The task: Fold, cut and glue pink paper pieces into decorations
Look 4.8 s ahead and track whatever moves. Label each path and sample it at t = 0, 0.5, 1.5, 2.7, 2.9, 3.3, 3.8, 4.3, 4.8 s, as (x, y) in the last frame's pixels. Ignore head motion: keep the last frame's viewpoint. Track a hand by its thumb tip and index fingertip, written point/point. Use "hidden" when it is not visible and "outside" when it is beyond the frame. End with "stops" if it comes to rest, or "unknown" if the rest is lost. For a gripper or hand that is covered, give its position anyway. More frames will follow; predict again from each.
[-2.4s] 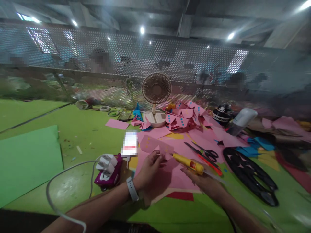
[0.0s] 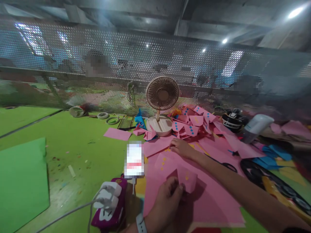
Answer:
folded pink paper decoration with yellow dots: (180, 173) (181, 173) (181, 172) (188, 178) (184, 173) (176, 169) stops
left hand: (186, 185)/(183, 191) (188, 186)/(185, 192) (188, 184)/(183, 190) (195, 193)/(189, 198) (192, 187)/(185, 191) (184, 179)/(179, 181) (184, 178)/(179, 182) (184, 178)/(179, 182) (186, 180)/(182, 183)
right hand: (170, 148)/(170, 149) (177, 151)/(176, 153) (185, 145)/(180, 144) (182, 165)/(177, 153) (182, 159)/(178, 152) (201, 154)/(188, 149) (193, 182)/(184, 170) (198, 175)/(194, 167) (191, 181)/(193, 181)

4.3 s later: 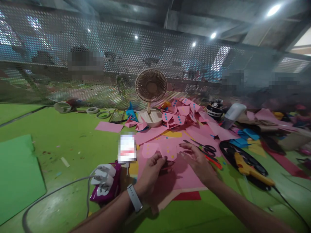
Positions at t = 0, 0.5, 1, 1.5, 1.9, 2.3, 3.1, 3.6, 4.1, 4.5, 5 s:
left hand: (169, 157)/(165, 161) (170, 158)/(168, 161) (171, 158)/(168, 161) (173, 160)/(169, 161) (173, 160)/(168, 162) (173, 160)/(169, 162) (175, 162)/(172, 163) (175, 162)/(173, 163) (175, 162)/(169, 165) (175, 162)/(172, 163) (174, 162)/(173, 163)
right hand: (181, 154)/(179, 149) (175, 159)/(178, 159) (176, 161)/(177, 161) (175, 162)/(176, 162) (175, 160)/(180, 155) (175, 162)/(175, 161) (177, 159)/(175, 161) (177, 161)/(176, 163) stops

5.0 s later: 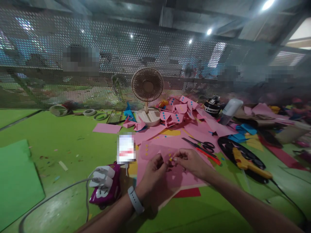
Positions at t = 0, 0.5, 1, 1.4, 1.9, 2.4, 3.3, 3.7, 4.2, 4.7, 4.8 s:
folded pink paper decoration with yellow dots: (158, 151) (159, 151) (159, 152) (159, 151) (159, 150) (158, 151) (171, 139) (178, 136) (178, 110) (182, 108) (182, 108)
left hand: (173, 161)/(172, 162) (173, 160)/(171, 163) (174, 160)/(168, 164) (174, 161)/(169, 163) (173, 160)/(169, 161) (171, 158)/(170, 161) (147, 146)/(162, 149) (155, 147)/(158, 141) (163, 153)/(167, 154) (166, 154)/(170, 158) (165, 154)/(169, 161)
right hand: (174, 159)/(173, 161) (174, 160)/(173, 162) (174, 160)/(173, 162) (174, 159)/(173, 161) (176, 154)/(177, 155) (173, 155)/(175, 158) (189, 142)/(188, 144) (200, 139)/(199, 138) (192, 112)/(193, 112) (183, 140)/(181, 138) (185, 156)/(180, 144)

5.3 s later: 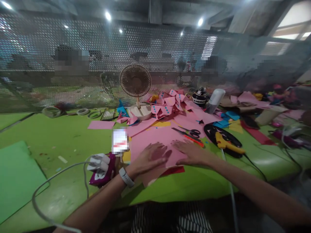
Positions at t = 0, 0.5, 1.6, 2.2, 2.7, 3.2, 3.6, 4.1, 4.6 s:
left hand: (165, 159)/(166, 146) (167, 169)/(168, 149) (160, 161)/(166, 154) unknown
right hand: (179, 164)/(172, 144) (184, 150)/(180, 137) (198, 156)/(190, 148) (196, 151)/(192, 149) (197, 154)/(190, 150) (202, 155)/(194, 151) (200, 152)/(194, 150) (197, 152)/(194, 153) (193, 154)/(193, 156)

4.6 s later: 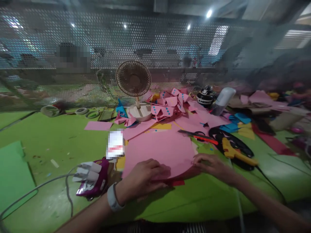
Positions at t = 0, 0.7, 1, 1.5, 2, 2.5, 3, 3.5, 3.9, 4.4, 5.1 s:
large pink paper sheet: (161, 155) (155, 158) (152, 158) (150, 156) (150, 156) (150, 155) (150, 153) (151, 154) (151, 153) (151, 150) (151, 150)
left hand: (167, 188)/(170, 171) (162, 178)/(153, 182) (159, 176)/(150, 178) (148, 172)/(145, 177) (146, 172)/(144, 179) (150, 172)/(153, 164) (160, 188)/(161, 162) (159, 189)/(160, 163) (160, 187)/(161, 161) (158, 186)/(161, 161) (155, 185)/(159, 161)
right hand: (195, 165)/(195, 167) (183, 178)/(174, 153) (179, 177)/(169, 153) (177, 177)/(167, 154) (177, 180)/(167, 154) unknown

